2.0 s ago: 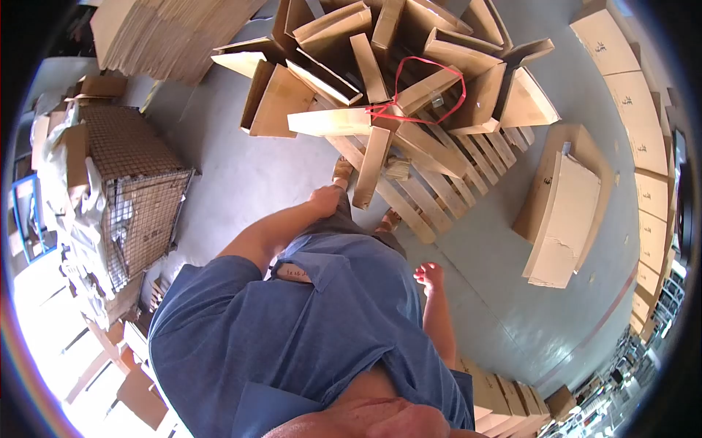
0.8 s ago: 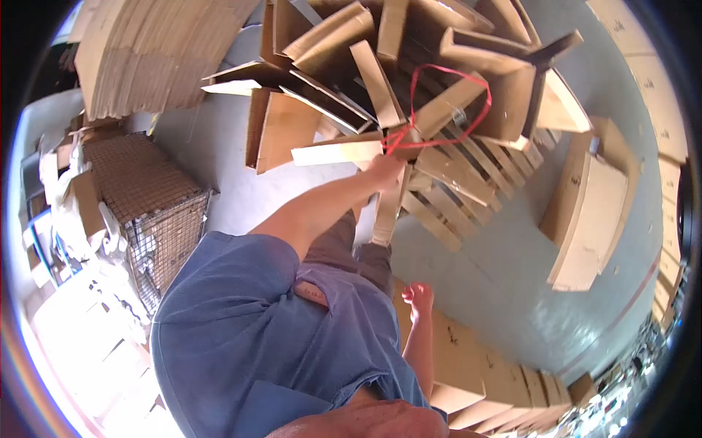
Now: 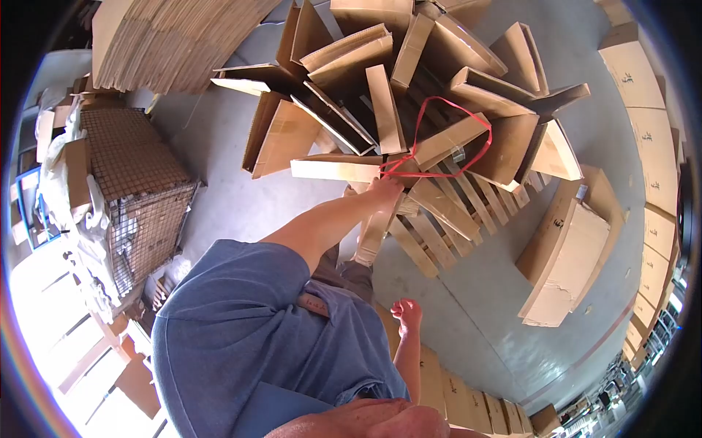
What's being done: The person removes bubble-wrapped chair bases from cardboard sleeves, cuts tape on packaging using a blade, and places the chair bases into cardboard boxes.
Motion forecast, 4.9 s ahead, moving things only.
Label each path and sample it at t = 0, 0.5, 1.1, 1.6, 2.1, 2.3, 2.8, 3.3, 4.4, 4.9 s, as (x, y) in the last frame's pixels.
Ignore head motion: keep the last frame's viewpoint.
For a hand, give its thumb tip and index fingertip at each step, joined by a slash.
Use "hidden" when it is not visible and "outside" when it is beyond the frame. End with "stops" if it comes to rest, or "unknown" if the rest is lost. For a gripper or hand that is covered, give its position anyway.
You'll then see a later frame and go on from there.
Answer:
small cutting blade: hidden hidden hidden hidden hidden hidden (386, 299) (383, 290) (382, 239) (383, 235)
left hand: (387, 205)/(397, 187) (386, 205)/(395, 190) (395, 206)/(392, 193) (395, 210)/(401, 199) (361, 190)/(365, 173) (378, 215)/(395, 202) (390, 222)/(394, 217) (392, 223)/(390, 219) (385, 224)/(386, 222) (386, 222)/(385, 222)
right hand: (401, 301)/(400, 299) (397, 301)/(396, 301) (397, 301)/(395, 301) (396, 300)/(395, 299) (392, 295)/(390, 296) (388, 295)/(387, 296) (381, 295)/(379, 296) (378, 288)/(376, 288) (381, 240)/(381, 242) (383, 237)/(384, 241)

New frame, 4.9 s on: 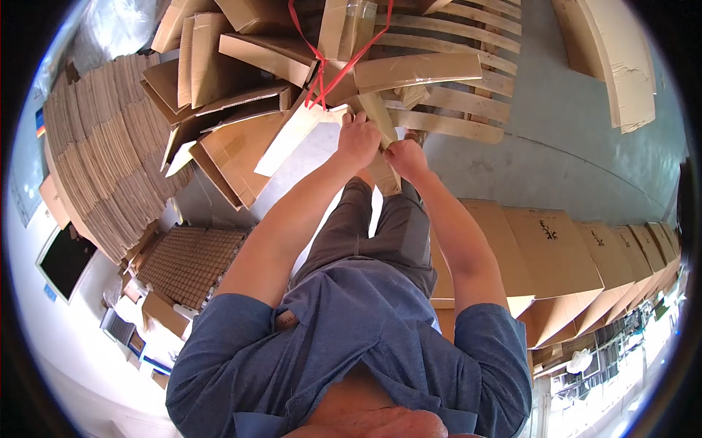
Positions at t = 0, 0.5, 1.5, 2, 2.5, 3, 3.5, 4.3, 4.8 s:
small cutting blade: (384, 151) (382, 137) (382, 143) (382, 152) (383, 157) (398, 168) (457, 232) (546, 251) hidden
left hand: (368, 141)/(368, 140) (370, 139)/(368, 140) (369, 145)/(368, 145) (367, 149)/(367, 146) (368, 147)/(369, 146) (371, 145)/(375, 139) (364, 192)/(365, 177) (568, 301)/(564, 294) (628, 285)/(623, 275)
right hand: (385, 153)/(392, 155) (380, 144)/(387, 144) (377, 152)/(387, 146) (383, 156)/(386, 152) (384, 161)/(389, 159) (397, 168)/(404, 166) (455, 232)/(452, 235) (550, 244)/(550, 248) (565, 243)/(564, 243)

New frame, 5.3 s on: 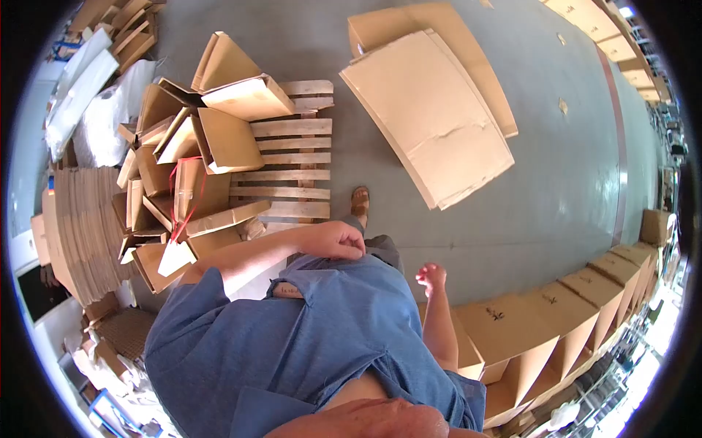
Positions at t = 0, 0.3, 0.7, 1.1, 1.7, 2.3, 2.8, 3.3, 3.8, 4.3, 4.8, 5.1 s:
flat cardboard sheet: (428, 117) (428, 117) (428, 117) (428, 117) (440, 95) (446, 76) (424, 94) stops
left hand: (359, 257)/(360, 256) (363, 201)/(357, 204) (355, 146)/(348, 151) (361, 149)/(358, 157) (348, 143)/(352, 151) (331, 132)/(336, 139) (278, 94)/(280, 110) (257, 89)/(258, 96) (235, 74)/(216, 84) (215, 74)/(213, 77) (216, 56)/(210, 65) (215, 59)/(211, 66)
right hand: (424, 265)/(422, 264) (427, 205)/(424, 206) (419, 152)/(422, 155) (371, 112)/(371, 113) (393, 96)/(397, 98) (400, 75)/(401, 76) (388, 62)/(391, 65) outside outside (236, 7)/(238, 9) (222, 80)/(230, 79) (235, 100)/(233, 100)

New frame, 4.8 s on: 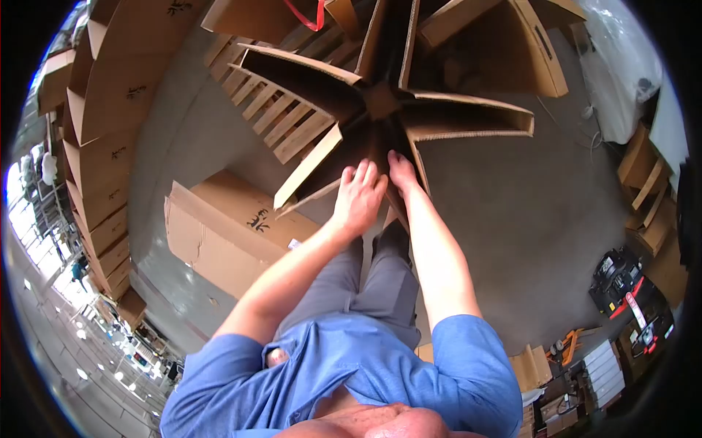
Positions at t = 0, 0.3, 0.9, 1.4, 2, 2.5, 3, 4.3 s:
bubble-wrapped five-leg chair base: hidden hidden hidden hidden (359, 125) (376, 176) (379, 179) (372, 189)
folded cardboard spacer: (381, 101) (381, 101) (381, 101) (373, 119) (323, 130) (312, 175) (327, 181) hidden
bubble wrap leg sleeve: hidden hidden hidden hidden (458, 108) (504, 166) (506, 174) (512, 176)
left hand: (376, 197)/(383, 176) (377, 192)/(383, 175) (375, 172)/(384, 146) (353, 138)/(343, 113) (348, 160)/(308, 125) (342, 187)/(305, 145) (327, 182)/(331, 177) (333, 203)/(333, 196)
right hand: (390, 149)/(391, 153) (374, 125)/(393, 121) (367, 119)/(381, 106) (370, 146)/(384, 128) (363, 179)/(381, 149) (381, 223)/(389, 190) (389, 229)/(396, 199) (388, 234)/(396, 196)

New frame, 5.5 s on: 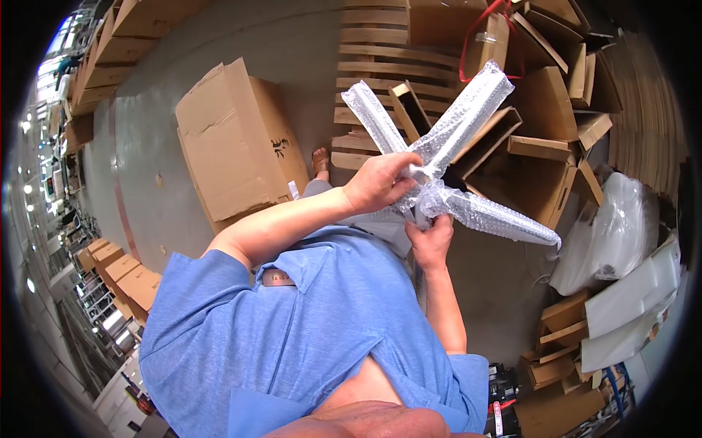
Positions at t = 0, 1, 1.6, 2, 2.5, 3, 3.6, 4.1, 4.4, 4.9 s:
bubble-wrapped five-leg chair base: (418, 184) (230, 88) (203, 36) outside outside outside outside outside outside outside
bubble wrap leg sleeve: (490, 217) (226, 63) (213, 4) outside outside hidden hidden hidden hidden hidden
left hand: (413, 188)/(417, 170) (219, 87)/(226, 87) (193, 42)/(199, 45) outside outside outside outside outside outside outside/(172, 1)
right hand: (409, 221)/(427, 198) (206, 94)/(209, 95) (207, 19)/(208, 19) outside outside outside outside outside outside outside

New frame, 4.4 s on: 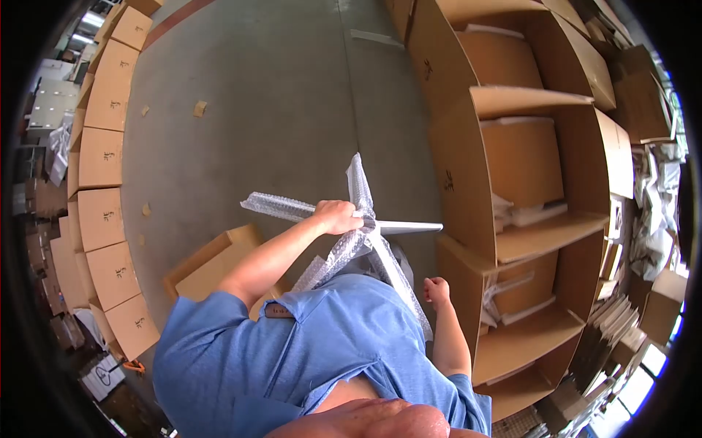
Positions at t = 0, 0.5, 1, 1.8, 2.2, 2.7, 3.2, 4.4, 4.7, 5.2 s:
bubble-wrapped five-leg chair base: (367, 226) (357, 156) (311, 80) (321, 19) (313, 10) outside outside outside hidden hidden
bubble wrap leg sleeve: (376, 38) (376, 38) (376, 38) (376, 38) (386, 33) outside outside hidden hidden hidden
left hand: (356, 223)/(346, 219) (345, 154)/(334, 158) (301, 75)/(293, 88) (315, 16)/(304, 20) (310, 8)/(302, 12) outside outside outside unknown
right hand: (424, 279)/(424, 283) (446, 195)/(448, 199) (418, 124)/(421, 128) (412, 92)/(415, 91) (413, 83)/(419, 85) (411, 38)/(412, 39) outside outside unknown

